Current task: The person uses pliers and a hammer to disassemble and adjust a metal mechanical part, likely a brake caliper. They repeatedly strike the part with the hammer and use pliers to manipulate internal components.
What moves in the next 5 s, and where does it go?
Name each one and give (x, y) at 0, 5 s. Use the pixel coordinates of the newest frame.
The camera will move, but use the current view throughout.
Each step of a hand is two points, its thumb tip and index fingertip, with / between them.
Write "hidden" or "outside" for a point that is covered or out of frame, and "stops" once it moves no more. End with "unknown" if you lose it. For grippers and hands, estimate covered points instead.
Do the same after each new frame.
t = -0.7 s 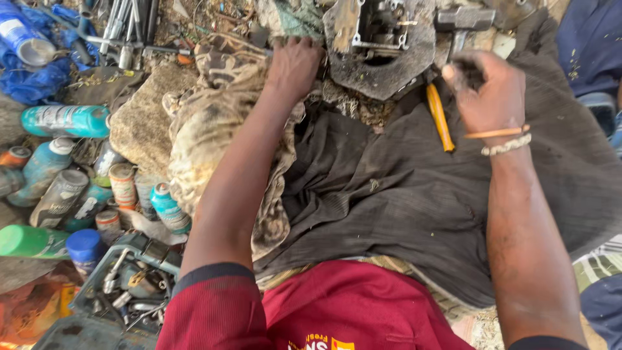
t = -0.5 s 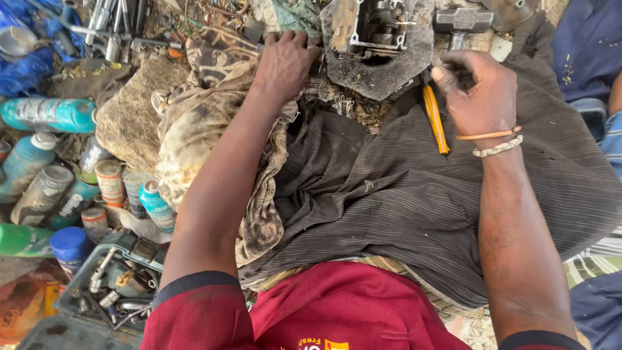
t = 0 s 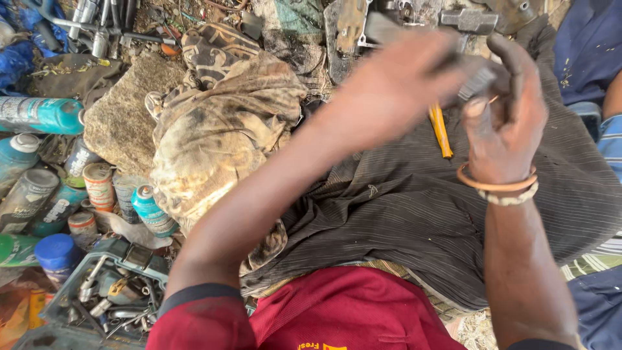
flat steel chisel bar: (428, 53) (373, 27)
right hand: (474, 99)/(497, 53) (381, 55)/(394, 43)

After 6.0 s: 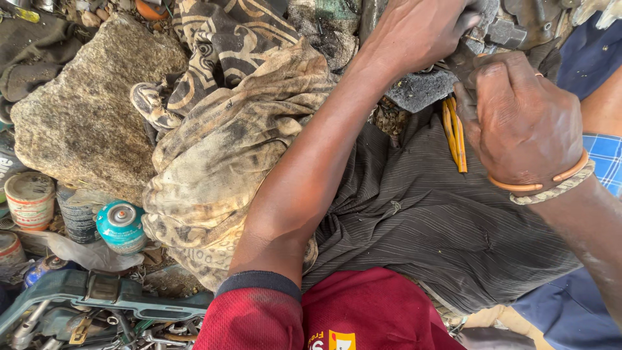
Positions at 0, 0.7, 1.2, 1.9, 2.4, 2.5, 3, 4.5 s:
flat steel chisel bar: (463, 60) (488, 77) (499, 94) (496, 68) hidden hidden hidden (448, 71)
right hand: (470, 109)/(484, 75) (481, 95)/(508, 75) (492, 112)/(504, 102) (487, 94)/(493, 70) (469, 80)/(490, 61) (467, 74)/(487, 52) (449, 91)/(475, 20) (478, 36)/(480, 26)

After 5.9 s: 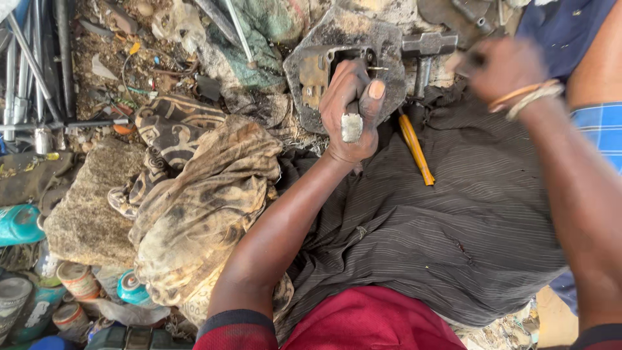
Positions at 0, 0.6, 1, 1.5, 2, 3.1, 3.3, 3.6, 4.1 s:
steel-handled hammer: (427, 56) (436, 54) (537, 18) (423, 167) (454, 163) (519, 122) (462, 80) (435, 75) (449, 75)
flat steel chisel bar: (352, 119) (356, 114) (385, 101) (410, 79) (450, 48) (438, 61) (395, 60) (348, 83) (324, 87)
metal mechanical housing part: (330, 76) (330, 76) (330, 76) (330, 76) (330, 76) (330, 76) (330, 76) (330, 76) (374, 72)
left hand: (381, 87)/(360, 103) (384, 85)/(363, 99) (399, 74)/(385, 80) (412, 68)/(416, 55) (453, 45)/outside (454, 56)/(443, 49) (422, 49)/(411, 36) (372, 57)/(378, 60) (365, 61)/(355, 83)
right hand: (450, 56)/(481, 54) (441, 62)/(447, 49) (568, 27)/(565, 7) (483, 144)/(509, 124) (499, 164)/(534, 138) (516, 118)/(524, 107) (461, 88)/(470, 89) (426, 69)/(437, 50) (402, 70)/(402, 60)

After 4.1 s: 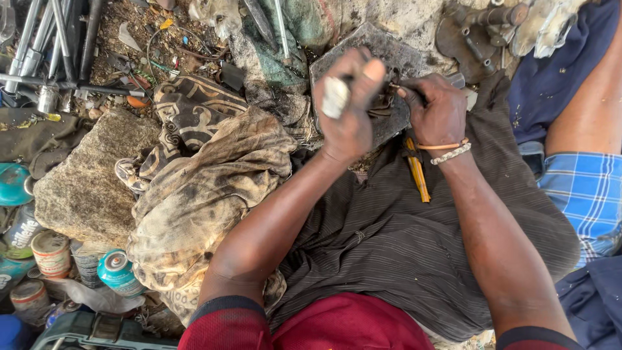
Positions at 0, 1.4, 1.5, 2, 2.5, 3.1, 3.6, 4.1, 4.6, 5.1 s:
flat steel chisel bar: (338, 95) (455, 129) (455, 127) (431, 102) (303, 96) (341, 87) (347, 81) (348, 81) (351, 77) (343, 79)
metal mechanical housing part: (381, 92) (373, 86) (373, 86) (373, 86) (367, 90) (368, 94) (366, 95) (368, 92) (369, 93) (362, 95)
left hand: (382, 76)/(367, 97) (463, 130)/(459, 87) (464, 128)/(460, 90) (443, 92)/(434, 65) (308, 81)/(313, 56) (368, 113)/(336, 67) (364, 106)/(341, 58) (359, 108)/(344, 62) (362, 103)/(344, 51) (364, 102)/(347, 53)
right hand: (406, 95)/(407, 87) (472, 89)/(461, 85) (477, 87)/(467, 81) (449, 95)/(442, 83) (389, 102)/(404, 77) (386, 100)/(394, 90) (390, 117)/(397, 113) (389, 118)/(395, 110) stops

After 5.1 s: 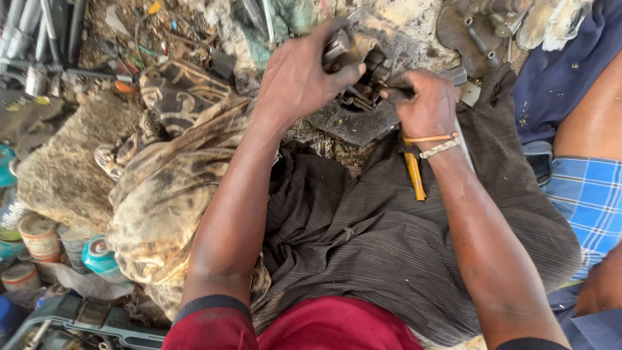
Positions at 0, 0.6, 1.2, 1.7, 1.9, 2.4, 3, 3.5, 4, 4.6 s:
steel-handled hammer: (454, 83) (454, 83) (454, 83) (454, 83) (454, 83) (454, 83) (454, 83) (448, 95) (548, 84) (601, 119)
flat steel chisel bar: (336, 47) (335, 45) (334, 40) (296, 87) (354, 47) (377, 42) (377, 42) (401, 65) (458, 67) (482, 26)
left hand: (357, 72)/(341, 18) (359, 64)/(344, 13) (363, 54)/(338, 13) (358, 70)/(367, 66) (393, 27)/(402, 45) (405, 30)/(406, 49) (409, 33)/(407, 49) (432, 56)/(423, 58) (458, 70)/(467, 40) (477, 40)/outside
right hand: (390, 91)/(395, 82) (384, 87)/(396, 86) (381, 93)/(397, 81) (442, 61)/(450, 59) (450, 59)/(457, 58) (455, 59)/(459, 56) (465, 58)/(468, 61) (438, 125)/(466, 110) (524, 94)/(520, 98) outside/(582, 169)

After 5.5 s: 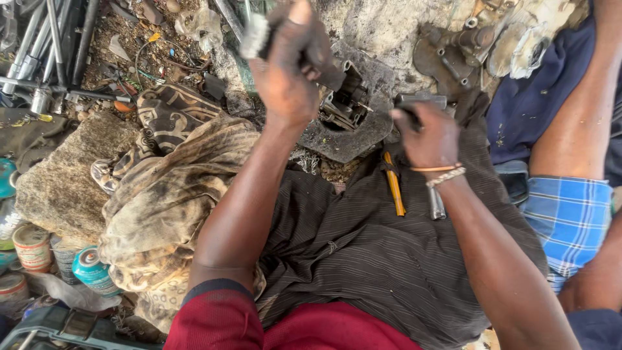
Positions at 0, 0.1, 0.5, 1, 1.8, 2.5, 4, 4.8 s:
steel-handled hammer: (426, 105) (426, 105) (426, 105) (426, 105) (426, 105) (426, 105) (426, 105) (429, 172)
flat steel chisel bar: (290, 54) (304, 58) (309, 55) (367, 95) (435, 153) (429, 148) (428, 118) (443, 107)
metal mechanical housing part: (345, 97) (345, 97) (350, 100) (345, 75) (347, 91) stops
left hand: (295, 20)/(312, 43) (319, 23)/(332, 47) (332, 34)/(339, 53) (403, 82)/(397, 85) (445, 146)/(441, 137) (443, 140)/(434, 133) (438, 109)/(431, 101) (431, 118)/(442, 86)
right hand: (394, 111)/(402, 105) (379, 113)/(385, 106) (371, 111)/(378, 109) (379, 117)/(383, 104) (417, 104)/(411, 95) (426, 96)/(434, 88) (432, 123)/(438, 113) (450, 112)/(447, 112)

